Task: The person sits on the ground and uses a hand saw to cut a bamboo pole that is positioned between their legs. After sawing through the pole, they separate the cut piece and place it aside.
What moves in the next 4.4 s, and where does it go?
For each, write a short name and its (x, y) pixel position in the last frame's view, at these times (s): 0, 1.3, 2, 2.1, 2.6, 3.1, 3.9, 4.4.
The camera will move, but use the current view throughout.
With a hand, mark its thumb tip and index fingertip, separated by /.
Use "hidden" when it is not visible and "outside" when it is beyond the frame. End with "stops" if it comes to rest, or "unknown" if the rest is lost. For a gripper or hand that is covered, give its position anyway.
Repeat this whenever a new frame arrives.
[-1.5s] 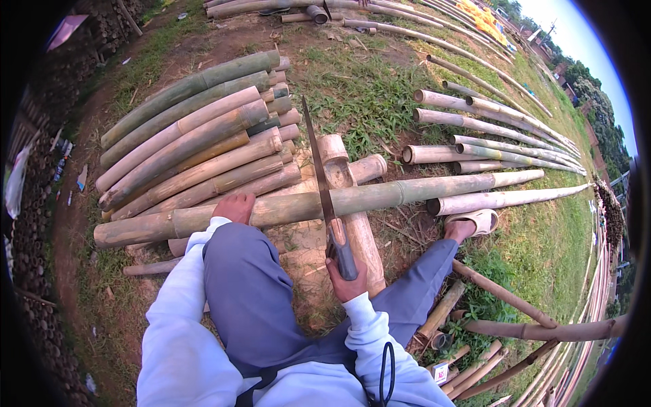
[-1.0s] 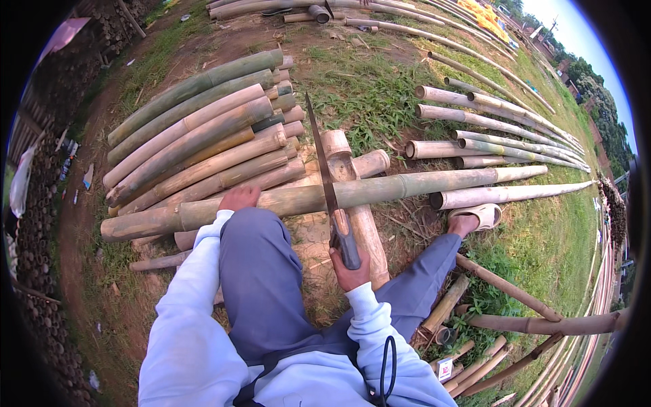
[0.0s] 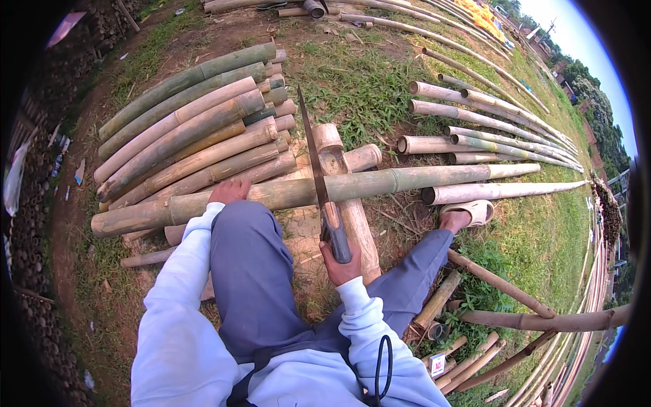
left hand: (246, 197)/(243, 187) (244, 196)/(242, 188) (240, 196)/(240, 188) (239, 195)/(239, 188) (234, 191)/(233, 184) stops
right hand: (322, 245)/(327, 247) (321, 245)/(326, 244) (316, 245)/(321, 241) (316, 246)/(321, 240) (312, 244)/(317, 235) stops

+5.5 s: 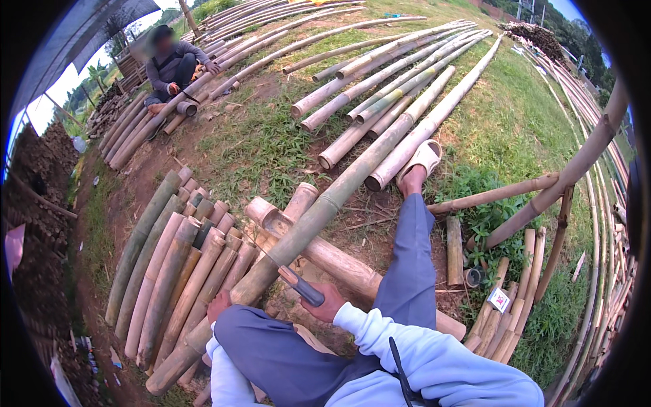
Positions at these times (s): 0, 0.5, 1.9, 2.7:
hand saw: (275, 263) (276, 263) (327, 303) (265, 249)
left hand: (228, 302)/(225, 297) (228, 300)/(225, 296) (248, 314)/(228, 297) (250, 312)/(228, 296)
right hand: (300, 300)/(301, 293) (301, 302)/(303, 295) (370, 350)/(364, 335) (291, 285)/(295, 279)

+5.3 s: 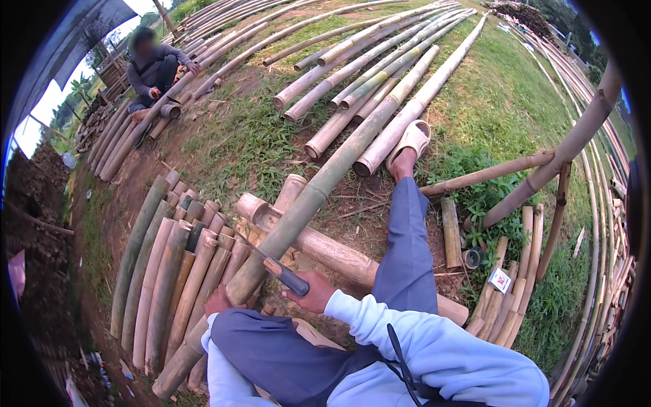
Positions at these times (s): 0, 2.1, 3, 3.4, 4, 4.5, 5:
hand saw: (261, 254) (320, 298) (259, 248) stops
long green bamboo pole: hidden (287, 239) (294, 225) stops
right hand: (284, 294)/(289, 285) (358, 337)/(353, 326) (288, 285)/(293, 275) (287, 284)/(290, 272) stops

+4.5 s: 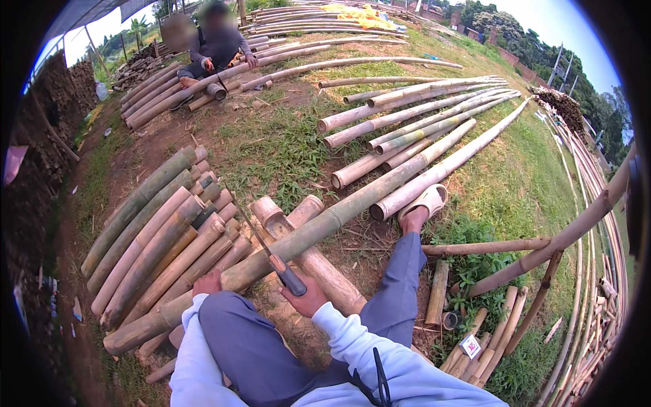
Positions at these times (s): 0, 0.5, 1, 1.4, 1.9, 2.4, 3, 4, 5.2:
hand saw: (267, 249) (267, 253) (266, 251) (266, 252) (267, 253) (267, 253) (296, 298) (276, 264) (314, 313)
left hand: (219, 286)/(215, 280) (218, 282)/(215, 277) (216, 281)/(215, 277) (216, 285)/(213, 280) (220, 289)/(213, 281) (222, 294)/(213, 283) (224, 296)/(213, 282) (228, 298)/(214, 276) (229, 300)/(213, 280)
right hand: (281, 293)/(287, 286) (279, 289)/(286, 285) (279, 290)/(283, 279) (279, 292)/(286, 285) (280, 295)/(285, 283) (279, 296)/(283, 282) (317, 344)/(319, 330) (299, 309)/(302, 302) (339, 357)/(337, 344)

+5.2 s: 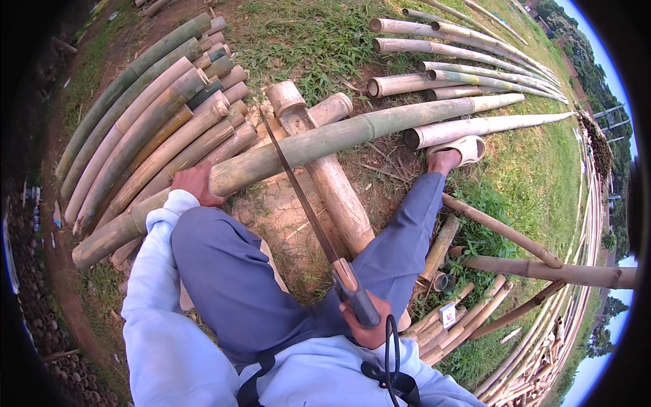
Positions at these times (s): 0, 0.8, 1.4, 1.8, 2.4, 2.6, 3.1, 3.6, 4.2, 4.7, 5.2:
hand saw: (323, 241) (293, 169) (318, 222) (341, 272) (300, 182) (300, 185) (312, 213) (340, 271) (333, 255) (334, 254) (303, 199)
long green bamboo pole: (313, 143) (309, 157) (314, 150) (314, 149) (318, 151) (315, 150) stops
left hand: (218, 198)/(203, 170) (227, 210)/(212, 182) (225, 203)/(210, 173) (222, 206)/(207, 176) (225, 206)/(209, 180) (226, 205)/(210, 178) (225, 202)/(210, 174) (222, 207)/(208, 177) (221, 203)/(207, 172) stops
right hand: (340, 304)/(342, 287) (306, 226)/(311, 212) (339, 279)/(341, 270) (356, 328)/(359, 313) (311, 237)/(316, 226) (311, 238)/(315, 230) (331, 267)/(334, 260) (358, 323)/(359, 310) (351, 307)/(351, 293) (354, 314)/(357, 304) (325, 265)/(331, 258)

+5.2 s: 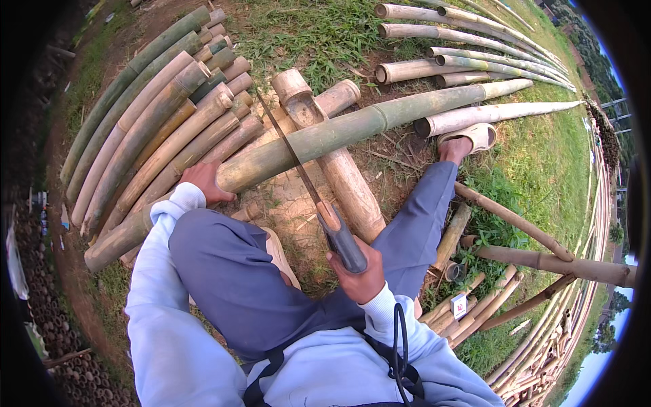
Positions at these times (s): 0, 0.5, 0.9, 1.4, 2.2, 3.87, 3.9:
hand saw: (312, 192) (300, 161) (310, 183) (294, 149) (298, 152) (297, 159) (297, 158)
left hand: (230, 199)/(216, 168) (231, 195)/(218, 161) (233, 197)/(221, 166) (231, 187)/(220, 157) (225, 173)/(217, 164) stops
right hand: (336, 259)/(342, 252) (319, 225)/(323, 218) (336, 243)/(339, 236) (308, 202)/(313, 199) (308, 207)/(315, 198) stops

